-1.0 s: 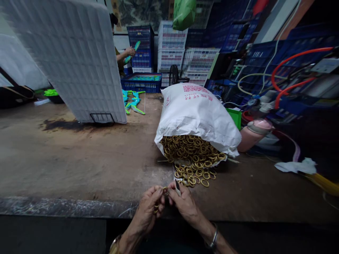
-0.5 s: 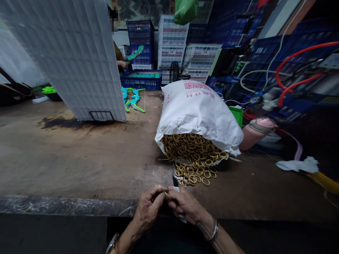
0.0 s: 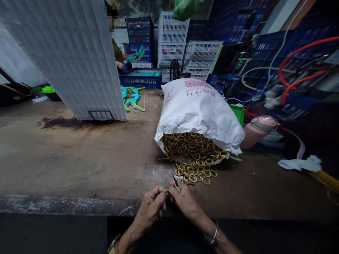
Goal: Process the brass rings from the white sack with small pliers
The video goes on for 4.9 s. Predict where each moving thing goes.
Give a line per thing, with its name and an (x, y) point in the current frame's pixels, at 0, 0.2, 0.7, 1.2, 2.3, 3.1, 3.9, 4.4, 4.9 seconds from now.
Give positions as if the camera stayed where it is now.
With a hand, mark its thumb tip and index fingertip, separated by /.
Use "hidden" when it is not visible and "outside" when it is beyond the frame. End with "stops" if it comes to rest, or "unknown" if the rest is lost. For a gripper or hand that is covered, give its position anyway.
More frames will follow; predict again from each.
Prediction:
small metal pliers: (176, 186) (178, 184) (170, 195) (169, 195) (184, 185) (179, 181) (171, 193) (174, 185) (180, 180)
bunch of brass rings: (158, 207) (158, 208) hidden hidden (161, 205) (158, 196) (159, 204) (161, 209) (155, 206)
brass ring: hidden hidden hidden hidden (181, 188) (168, 188) (164, 189) (165, 195) (159, 193)
left hand: (167, 191)/(167, 200) (164, 190)/(166, 197) (165, 195)/(163, 202) (165, 197)/(163, 206) (167, 188)/(167, 189) (169, 189)/(171, 196) (165, 186)/(164, 193) (165, 193)/(163, 200) (159, 190)/(161, 188)
right hand: (168, 184)/(171, 194) (170, 184)/(170, 191) (177, 203)/(166, 195) (177, 203)/(168, 196) (185, 189)/(181, 184) (169, 182)/(171, 189) (176, 200)/(168, 196) (182, 193)/(174, 186) (181, 182)/(182, 179)

